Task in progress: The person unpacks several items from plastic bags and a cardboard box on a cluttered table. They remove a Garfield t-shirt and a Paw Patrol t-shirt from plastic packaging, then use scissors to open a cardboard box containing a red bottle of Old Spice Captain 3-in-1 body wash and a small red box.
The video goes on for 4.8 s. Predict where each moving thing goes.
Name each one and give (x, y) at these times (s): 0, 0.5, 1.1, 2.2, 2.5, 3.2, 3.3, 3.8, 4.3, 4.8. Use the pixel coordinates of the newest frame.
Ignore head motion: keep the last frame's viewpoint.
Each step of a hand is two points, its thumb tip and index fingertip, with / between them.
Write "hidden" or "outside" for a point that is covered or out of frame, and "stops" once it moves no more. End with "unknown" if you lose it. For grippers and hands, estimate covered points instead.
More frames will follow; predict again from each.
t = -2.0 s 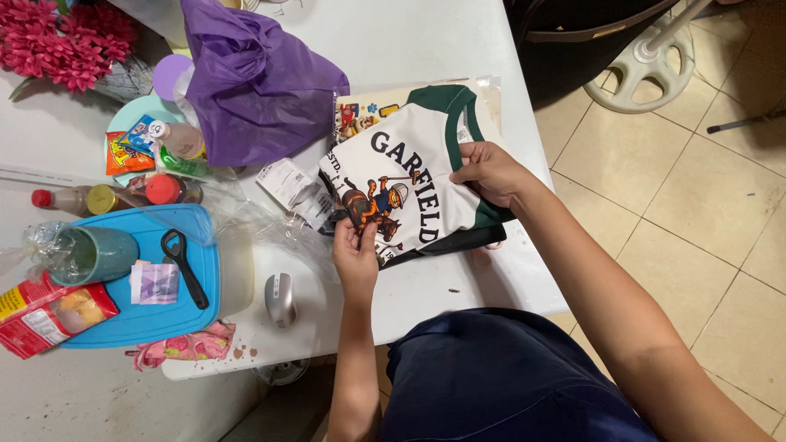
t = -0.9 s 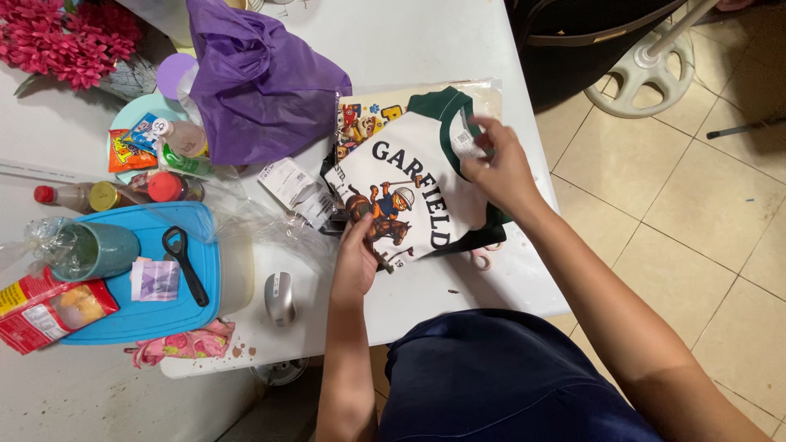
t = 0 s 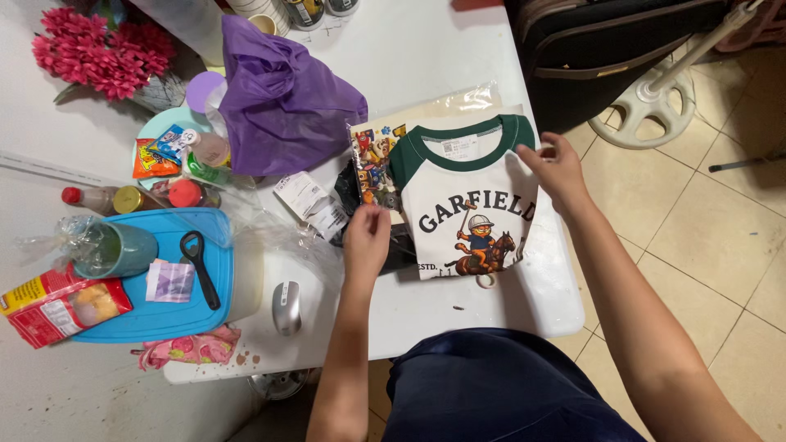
white and green Garfield t-shirt: (467, 203) (466, 203) (488, 206) (407, 42) outside (418, 6) (413, 7) (441, 32) (525, 124) (498, 87)
white cardboard insert sheet: hidden (468, 125) (268, 179) outside stops
left hand: (386, 211)/(383, 212) (413, 132)/(413, 133) (240, 213)/(225, 197) outside outside outside outside unknown
right hand: (519, 148)/(541, 135) (516, 130)/(513, 126) (556, 151)/(547, 153) outside outside outside outside outside outside outside

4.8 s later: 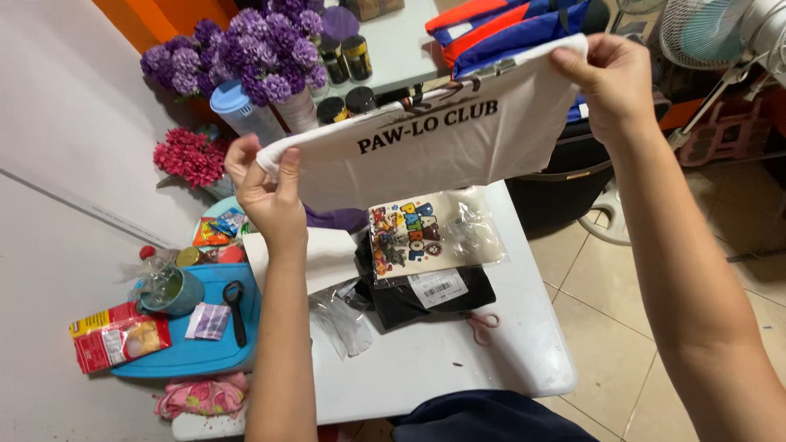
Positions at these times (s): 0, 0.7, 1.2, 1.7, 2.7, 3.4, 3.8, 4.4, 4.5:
white and green Garfield t-shirt: (424, 135) (377, 203) (420, 215) (409, 220) (326, 357) (341, 353) (340, 337) stops
white cardboard insert sheet: (313, 260) (313, 260) (285, 263) (234, 234) (301, 401) (299, 393) stops
cream Paw Patrol t-shirt: (432, 233) (432, 233) (432, 233) (432, 233) (432, 233) (432, 233) (430, 227) (435, 173) (421, 177)
clear plastic shirt bag: (440, 233) (440, 233) (440, 233) (440, 233) (440, 233) (440, 233) (405, 212) (390, 142) (374, 135)
left hand: (293, 155)/(290, 152) (396, 207)/(419, 203) (275, 295)/(235, 303) (218, 277)/(208, 271) (368, 411)/(364, 406) (356, 339)/(333, 324) (416, 271)/(401, 250) (382, 218)/(383, 215) (381, 210)/(381, 206)
right hand: (553, 51)/(559, 43) (406, 206)/(407, 170) (451, 216)/(451, 179) (447, 215)/(441, 195) (346, 338)/(336, 323) (381, 315)/(364, 296) (493, 239)/(508, 227) (479, 186)/(476, 169) (467, 198)/(476, 168)

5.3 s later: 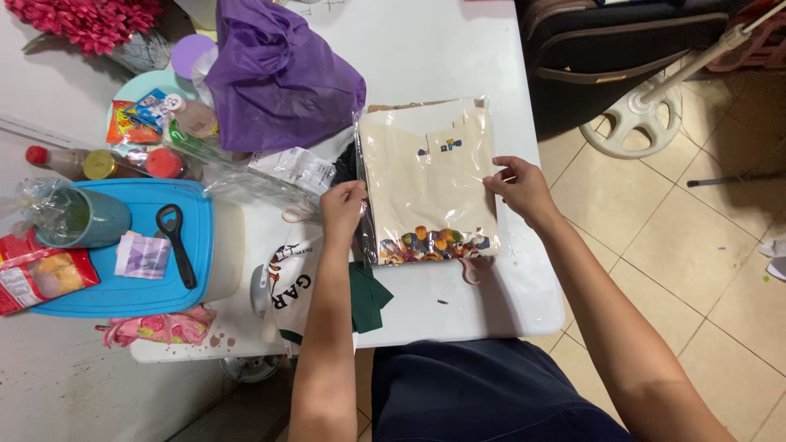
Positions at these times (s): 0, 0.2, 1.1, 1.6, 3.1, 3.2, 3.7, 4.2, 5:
cream Paw Patrol t-shirt: (430, 184) (427, 180) (421, 179) (406, 44) (422, 137) (419, 138) (416, 142) (425, 139) (442, 135)
clear plastic shirt bag: (430, 182) (427, 177) (421, 175) (406, 28) (427, 140) (424, 142) (421, 145) (429, 142) (450, 137)
white cardboard insert sheet: (430, 117) (424, 112) (426, 115) (442, 13) hidden hidden hidden hidden hidden
left hand: (362, 185)/(365, 184) (361, 199)/(356, 191) (365, 187)/(360, 182) (329, 109)/(325, 94) (400, 239)/(403, 232) (399, 238)/(403, 232) (419, 241)/(422, 232) (427, 242)/(417, 232) (418, 197)/(369, 171)
right hand: (485, 181)/(491, 166) (485, 179)/(492, 166) (484, 166)/(490, 154) (500, 100)/(504, 96) (429, 243)/(431, 237) (428, 243)/(429, 238) (434, 229)/(436, 231) (436, 213)/(440, 210) (496, 187)/(495, 193)

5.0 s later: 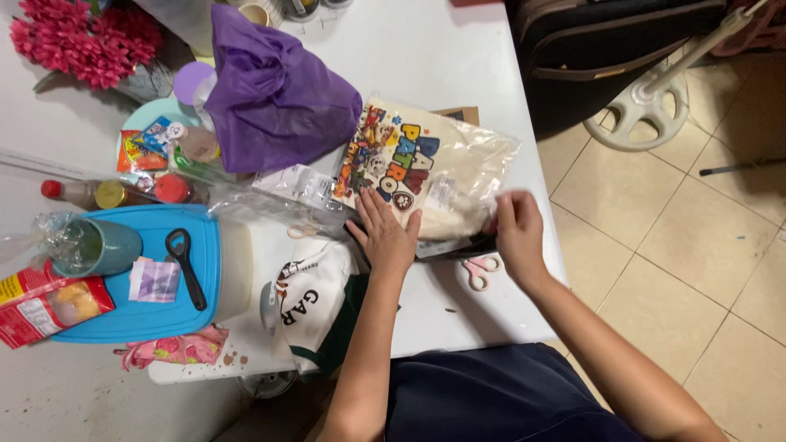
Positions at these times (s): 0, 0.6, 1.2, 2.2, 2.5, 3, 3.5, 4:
cream Paw Patrol t-shirt: (424, 169) (428, 155) (419, 165) (419, 165) (430, 161) (444, 180) (547, 196) (472, 172)
clear plastic shirt bag: (430, 172) (433, 161) (420, 172) (421, 171) (430, 169) (437, 181) (276, 171) (307, 96)
left hand: (420, 210)/(369, 188) (438, 200)/(409, 152) (446, 172)/(400, 149) (351, 139)/(340, 137) (354, 136)/(360, 139) (355, 147)/(360, 155) (207, 205)/(189, 208) (285, 196)/(278, 193)
right hand: (495, 197)/(495, 202) (407, 195)/(421, 177) (571, 238)/(582, 241) (490, 184)/(493, 176) (504, 170)/(495, 159) (509, 178)/(504, 175) (602, 203)/(590, 199) (525, 154)/(514, 133)

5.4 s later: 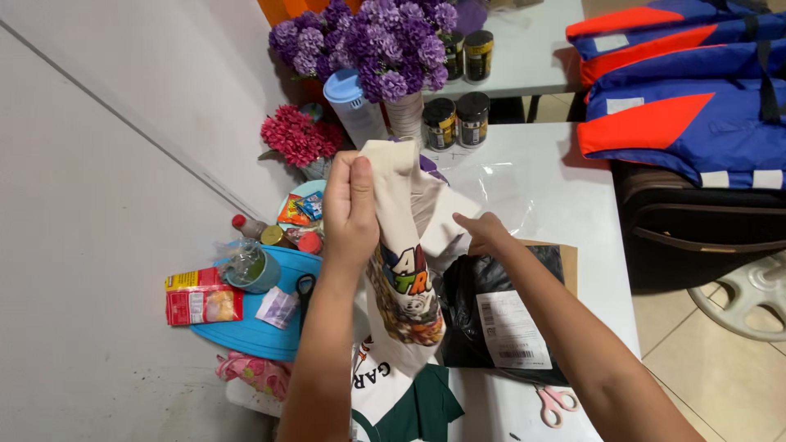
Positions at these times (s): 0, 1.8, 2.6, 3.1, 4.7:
cream Paw Patrol t-shirt: (405, 258) (510, 115) (561, 108) (599, 92) (497, 261)
white cardboard insert sheet: (448, 219) (408, 190) stops
left hand: (359, 162)/(379, 169) outside/(309, 7) outside outside (417, 270)/(402, 256)
right hand: (455, 207)/(462, 214) outside outside outside (590, 278)/(590, 273)

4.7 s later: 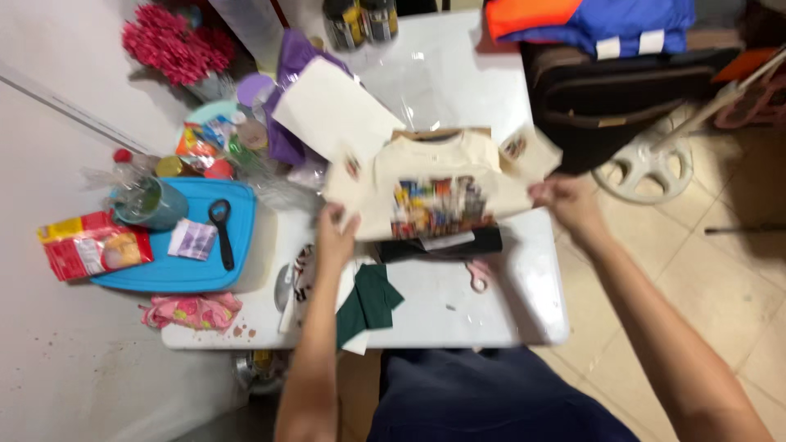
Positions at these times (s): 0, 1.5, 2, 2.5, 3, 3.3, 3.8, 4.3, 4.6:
cream Paw Patrol t-shirt: (440, 190) (438, 197) (410, 107) (324, 214) (327, 298) (307, 287) (292, 332) (335, 303) (344, 314)
left hand: (359, 213)/(340, 200) (370, 245)/(381, 221) (320, 84)/(314, 93) (311, 237)/(288, 217) (308, 304)/(315, 290) (259, 305)/(243, 293) (297, 300)/(296, 299) (297, 298)/(304, 307) (311, 290)/(306, 293)
right hand: (531, 192)/(530, 188) (517, 237)/(501, 216) (517, 60)/(523, 66) (342, 268)/(326, 251) (338, 297)/(323, 251) (315, 286)/(306, 273) (297, 311)/(286, 295) (356, 250)/(343, 269) (369, 279)/(365, 282)

